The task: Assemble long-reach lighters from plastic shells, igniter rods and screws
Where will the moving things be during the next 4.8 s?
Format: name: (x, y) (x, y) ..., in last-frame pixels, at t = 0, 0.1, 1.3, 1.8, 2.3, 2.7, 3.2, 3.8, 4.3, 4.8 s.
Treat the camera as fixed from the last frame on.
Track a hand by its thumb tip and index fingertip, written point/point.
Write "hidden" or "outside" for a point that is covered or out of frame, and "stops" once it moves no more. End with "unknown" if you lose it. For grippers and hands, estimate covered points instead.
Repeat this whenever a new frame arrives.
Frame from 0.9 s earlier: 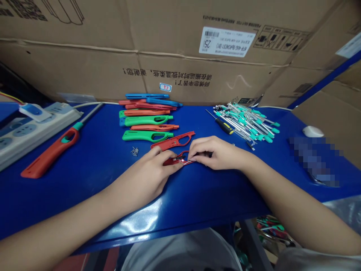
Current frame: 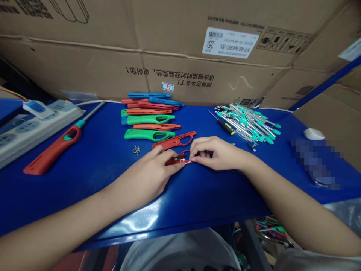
right hand: (193, 160)/(191, 164) (193, 159)/(193, 162) (194, 158)/(194, 162) (195, 158)/(195, 162) (195, 159)/(193, 163) (191, 160)/(189, 162) (189, 161)/(185, 163) (187, 160)/(184, 163) (195, 167)/(184, 165) (243, 117)/(236, 105)

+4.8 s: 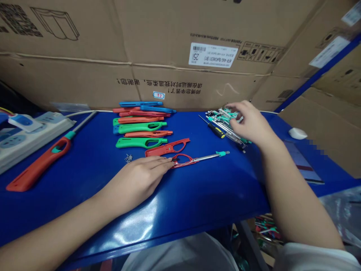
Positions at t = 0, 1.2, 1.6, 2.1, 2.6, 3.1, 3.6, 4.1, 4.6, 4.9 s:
red lighter shell base half: (174, 163) (175, 163) (174, 163) (174, 164) (172, 167) (170, 167) (169, 167) (168, 168) stops
teal plastic trigger: hidden (227, 115) (199, 152) (198, 151) (181, 161) (180, 162) (179, 162) stops
left hand: (166, 172)/(177, 165) (159, 176)/(183, 171) (170, 176)/(183, 170) (175, 176)/(180, 171) (172, 174)/(178, 169) (171, 172)/(175, 166) stops
right hand: (231, 121)/(224, 110) (229, 122)/(229, 118) (210, 142)/(202, 140) (205, 151)/(200, 152) (189, 162)/(189, 165) (189, 162)/(187, 166) (187, 161)/(187, 165) stops

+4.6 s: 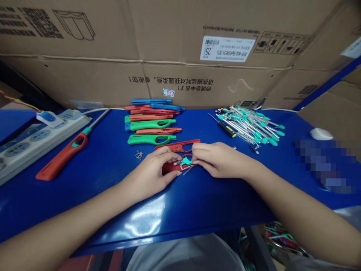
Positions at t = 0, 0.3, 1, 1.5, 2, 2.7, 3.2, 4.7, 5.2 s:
red lighter shell base half: (175, 166) (176, 166) (181, 164) (183, 163) (184, 161) (181, 162) (181, 161) (179, 163) (179, 163)
small clear gas tank: hidden hidden hidden hidden hidden (238, 117) (212, 129) (174, 158) (170, 160)
left hand: (180, 169)/(183, 162) (180, 169)/(183, 163) (181, 171)/(189, 159) (178, 170)/(189, 161) (180, 169)/(189, 158) (178, 165)/(185, 151) (179, 162)/(183, 143) (182, 161)/(178, 162) (181, 162)/(177, 162)
right hand: (195, 162)/(197, 166) (195, 162)/(197, 166) (199, 158)/(193, 155) (262, 112)/(258, 109) (245, 136)/(245, 136) (235, 118)/(237, 116) (214, 132)/(212, 131) (188, 162)/(192, 162) (189, 159)/(194, 158)

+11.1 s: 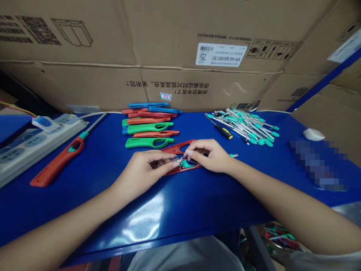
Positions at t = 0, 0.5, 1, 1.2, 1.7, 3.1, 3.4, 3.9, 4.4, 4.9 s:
small clear gas tank: (171, 162) (167, 170) (172, 170) (173, 170) (174, 169) stops
left hand: (178, 164)/(178, 161) (176, 172)/(176, 169) (174, 171)/(178, 169) (173, 171)/(180, 169) (175, 171)/(182, 170) (176, 170)/(184, 168) (173, 172)/(181, 172) stops
right hand: (186, 154)/(186, 158) (188, 149)/(187, 154) (188, 155)/(186, 158) (187, 158)/(184, 159) (184, 164)/(182, 159) (186, 163)/(182, 161) (195, 161)/(187, 159) (200, 167)/(199, 167) (197, 167)/(199, 166) (204, 162)/(199, 166)

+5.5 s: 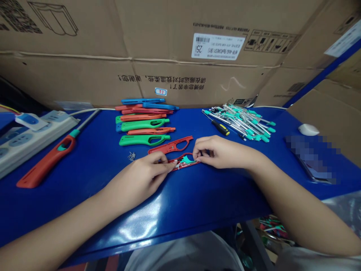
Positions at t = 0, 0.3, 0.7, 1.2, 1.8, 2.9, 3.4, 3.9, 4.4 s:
red lighter shell cover half: (171, 146) (171, 146) (171, 146) (176, 144) (177, 145) (178, 158) (178, 158) (176, 157) (176, 156)
left hand: (171, 170)/(179, 169) (171, 170)/(179, 168) (170, 167)/(176, 162) (168, 167)/(170, 165) (168, 159)/(172, 140) (170, 167)/(176, 157) (169, 167)/(176, 157) (164, 167)/(174, 154) (169, 165)/(173, 156)
right hand: (204, 158)/(197, 163) (205, 156)/(199, 159) (200, 141)/(190, 141) (197, 144)/(197, 143) (196, 139)/(192, 139) (191, 166)/(187, 155) (192, 166)/(187, 154) (196, 161)/(186, 153) (190, 160)/(184, 156)

